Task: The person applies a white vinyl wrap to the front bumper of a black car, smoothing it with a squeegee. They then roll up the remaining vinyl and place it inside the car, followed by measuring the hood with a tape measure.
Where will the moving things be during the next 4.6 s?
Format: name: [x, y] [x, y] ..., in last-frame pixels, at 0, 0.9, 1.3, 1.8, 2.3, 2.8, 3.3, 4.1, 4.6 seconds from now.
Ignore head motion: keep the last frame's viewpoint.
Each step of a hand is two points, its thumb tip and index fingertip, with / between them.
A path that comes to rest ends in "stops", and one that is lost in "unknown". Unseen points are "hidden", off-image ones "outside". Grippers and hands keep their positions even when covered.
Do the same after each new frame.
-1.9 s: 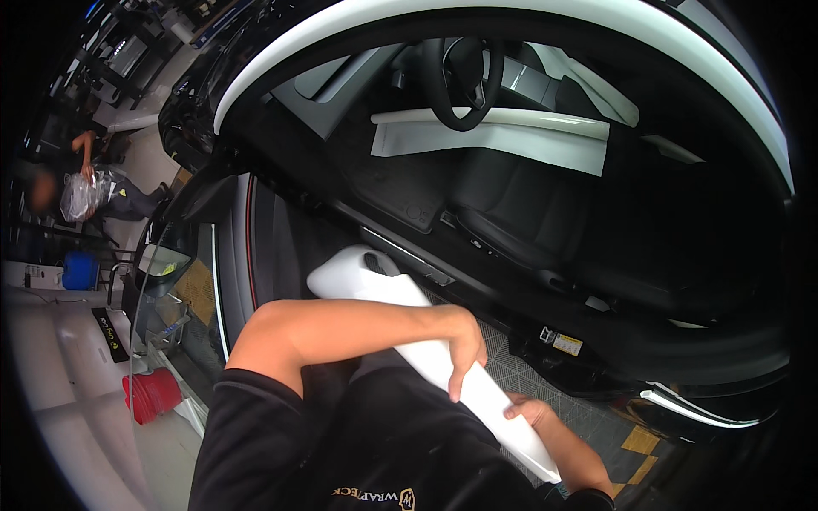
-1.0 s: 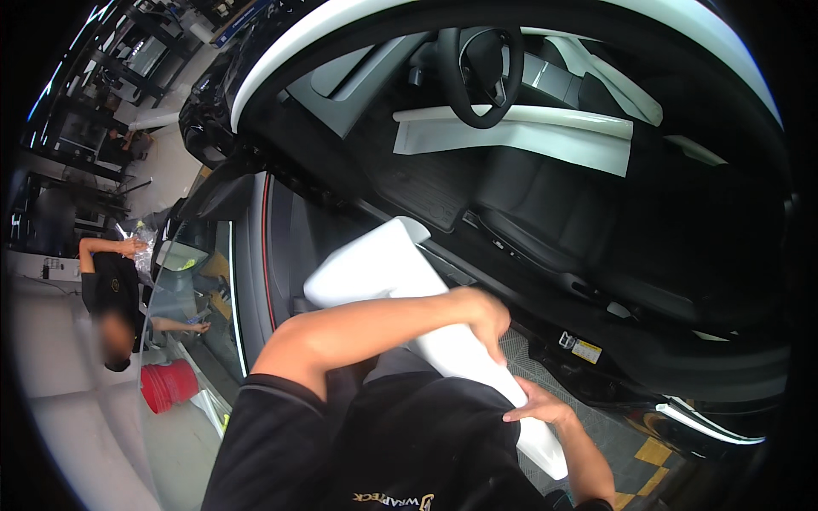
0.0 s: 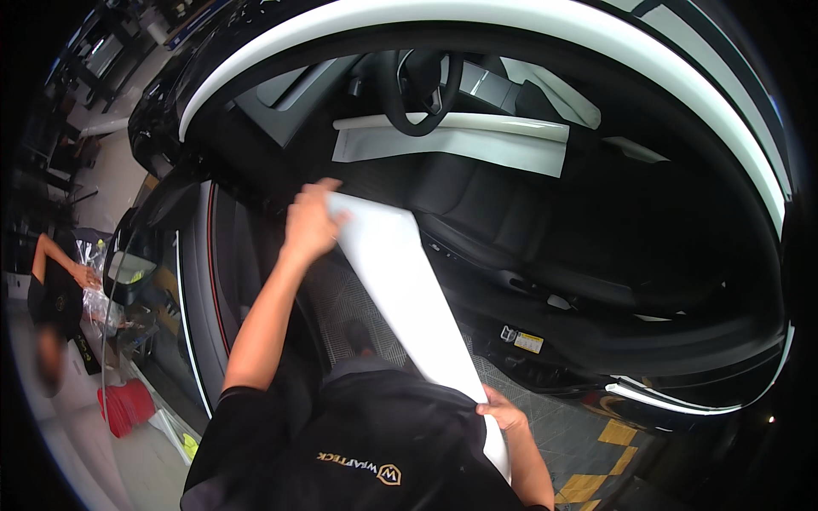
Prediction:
loosely rolled white vinyl sheet: [424, 319] [380, 310] [379, 317] [401, 259] [414, 205] [408, 176] [408, 181] [399, 183] [394, 178]
left hand: [352, 224]/[345, 193] [380, 349]/[419, 335] [375, 322]/[396, 320] [384, 269]/[375, 274] [398, 200]/[421, 191] [430, 184]/[436, 198] [363, 355]/[364, 360] [406, 504]/[407, 504] [385, 462]/[378, 458]
right hand: [476, 407]/[462, 382] [463, 379]/[435, 390] [425, 378]/[424, 356] [455, 300]/[438, 303] [446, 195]/[454, 220] [509, 231]/[524, 217] [446, 248]/[451, 237] [485, 186]/[482, 163] [477, 203]/[479, 170]

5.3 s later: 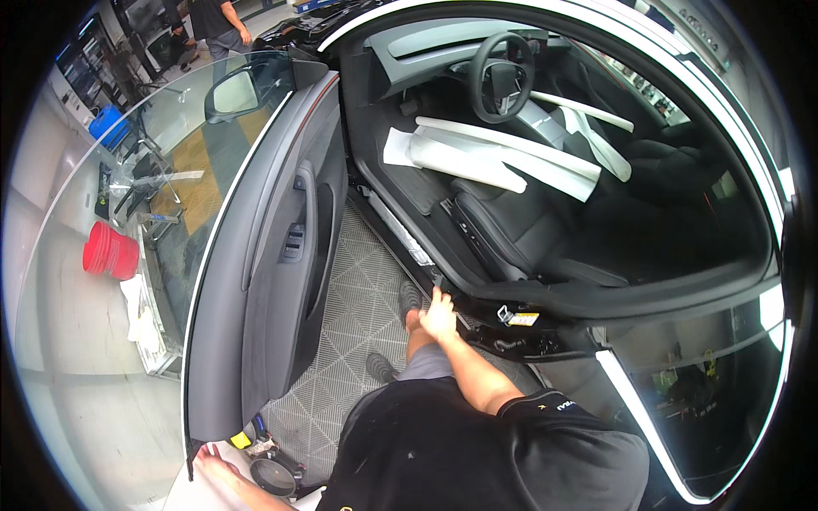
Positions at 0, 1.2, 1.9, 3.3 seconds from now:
black car door: [243, 243] [252, 224] [237, 249] [413, 200]
left hand: [198, 451]/[192, 446] [229, 429]/[221, 426] [210, 425]/[200, 419] [330, 456]/[324, 451]
right hand: [423, 312]/[441, 286] [512, 177]/[520, 182] [404, 357]/[406, 346] [419, 456]/[418, 446]

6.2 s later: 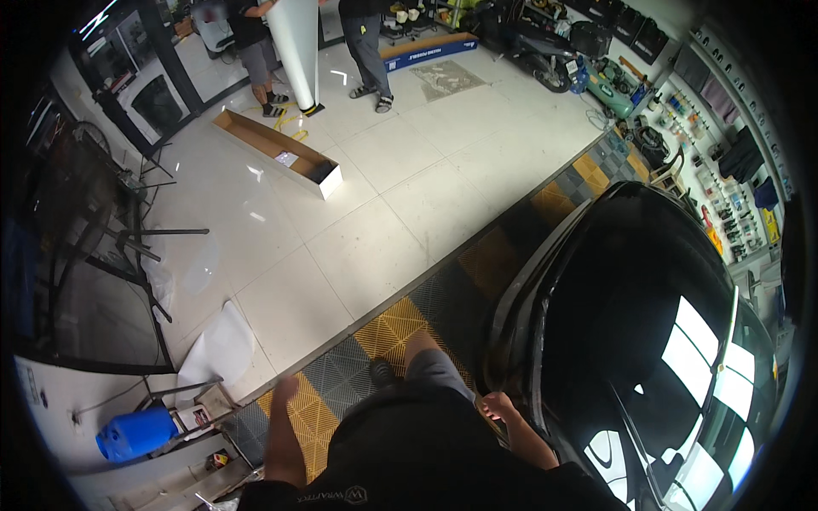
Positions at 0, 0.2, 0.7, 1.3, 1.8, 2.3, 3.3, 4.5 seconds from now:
left hand: [297, 383]/[296, 386] [278, 283]/[279, 282] [312, 260]/[313, 264] [295, 148]/[297, 150] [309, 132]/[311, 135] [295, 132]/[297, 130] [304, 127]/[306, 127] [290, 123]/[291, 124]
right hand: [480, 403]/[480, 407] [466, 393]/[468, 398] [455, 199]/[453, 202] [424, 169]/[419, 169] [414, 106]/[416, 108] [361, 96]/[364, 98] [314, 49]/[322, 42] [356, 77]/[358, 80]

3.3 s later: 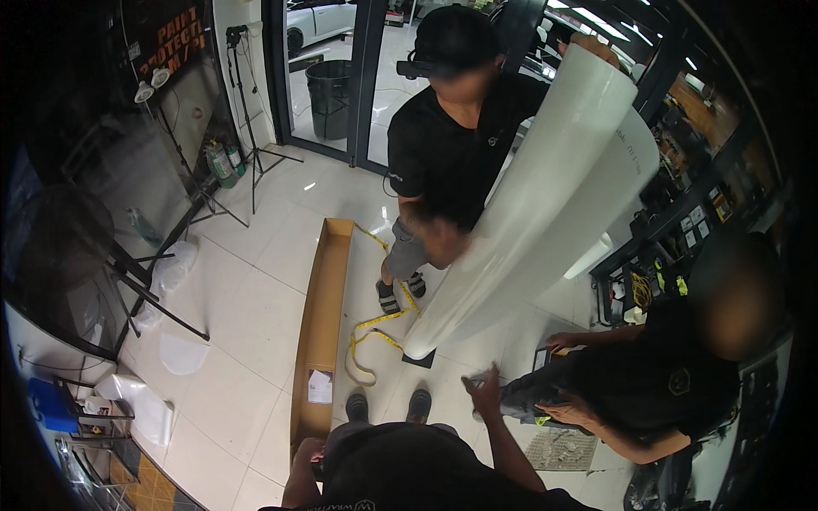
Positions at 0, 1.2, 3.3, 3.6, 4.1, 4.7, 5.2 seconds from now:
large roll of glossy white film: [524, 204] [524, 204] [524, 204] [524, 204] [524, 204] [528, 272] [542, 273]
left hand: [326, 448]/[329, 450] [330, 412]/[330, 415] [315, 409]/[318, 412] [317, 406]/[318, 409] [310, 414]/[311, 416] [305, 428]/[307, 430] [335, 452]/[338, 451]
right hand: [462, 379]/[494, 363] [462, 442]/[462, 442] [456, 417]/[456, 420] [472, 368]/[472, 362] [688, 145]/[701, 125] [660, 128]/[677, 129] unknown

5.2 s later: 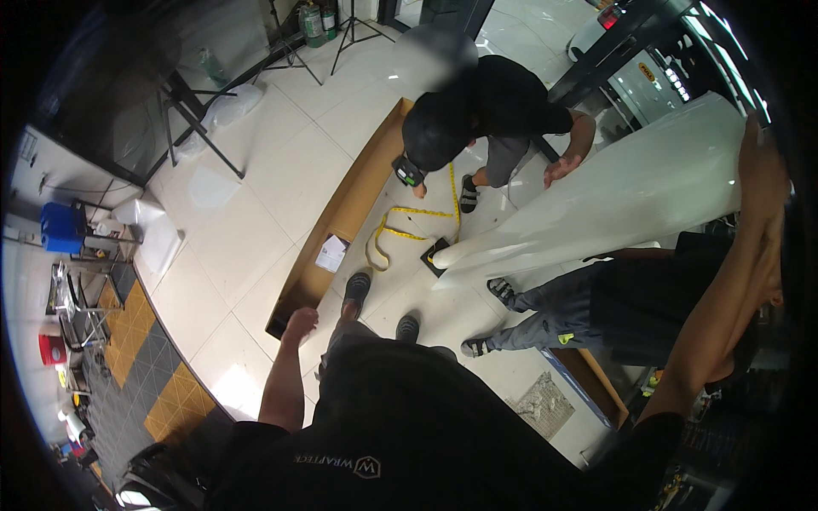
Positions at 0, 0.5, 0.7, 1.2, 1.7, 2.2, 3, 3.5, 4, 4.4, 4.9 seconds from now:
large roll of glossy white film: [603, 202] [615, 216] [600, 235] [583, 251] [572, 221] [555, 211] [532, 221] [489, 261] stops
left hand: [317, 317]/[319, 316] [331, 386]/[334, 384] [322, 383]/[323, 378] [322, 429]/[324, 426] [318, 434]/[318, 430] [319, 443]/[320, 438] [410, 508]/[414, 506] outside outside outside outside

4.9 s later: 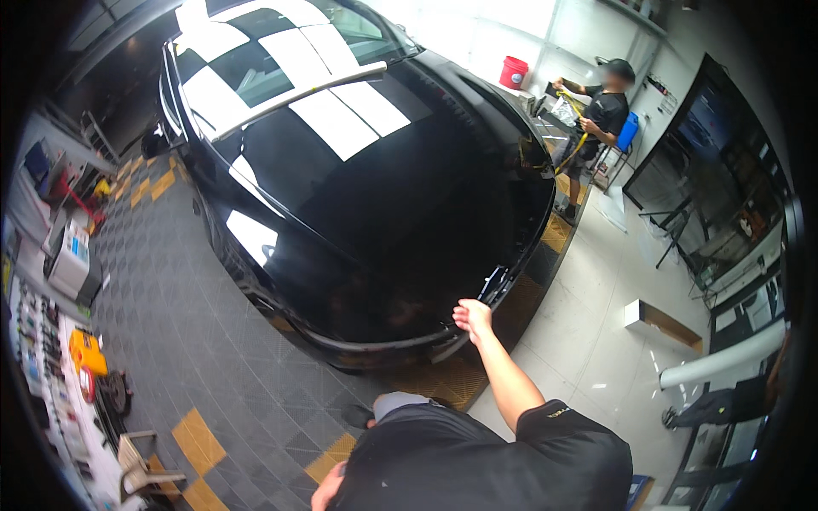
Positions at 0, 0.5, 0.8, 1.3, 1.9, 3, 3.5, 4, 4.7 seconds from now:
left hand: [358, 473]/[357, 463] [253, 381]/[254, 379] [228, 373]/[230, 377] [211, 270]/[210, 280] [231, 177]/[235, 174] stops
right hand: [463, 300]/[459, 302] [391, 253]/[386, 252] [311, 230]/[307, 231] [296, 268]/[293, 265] [275, 328]/[276, 322] [291, 320]/[285, 318] stops

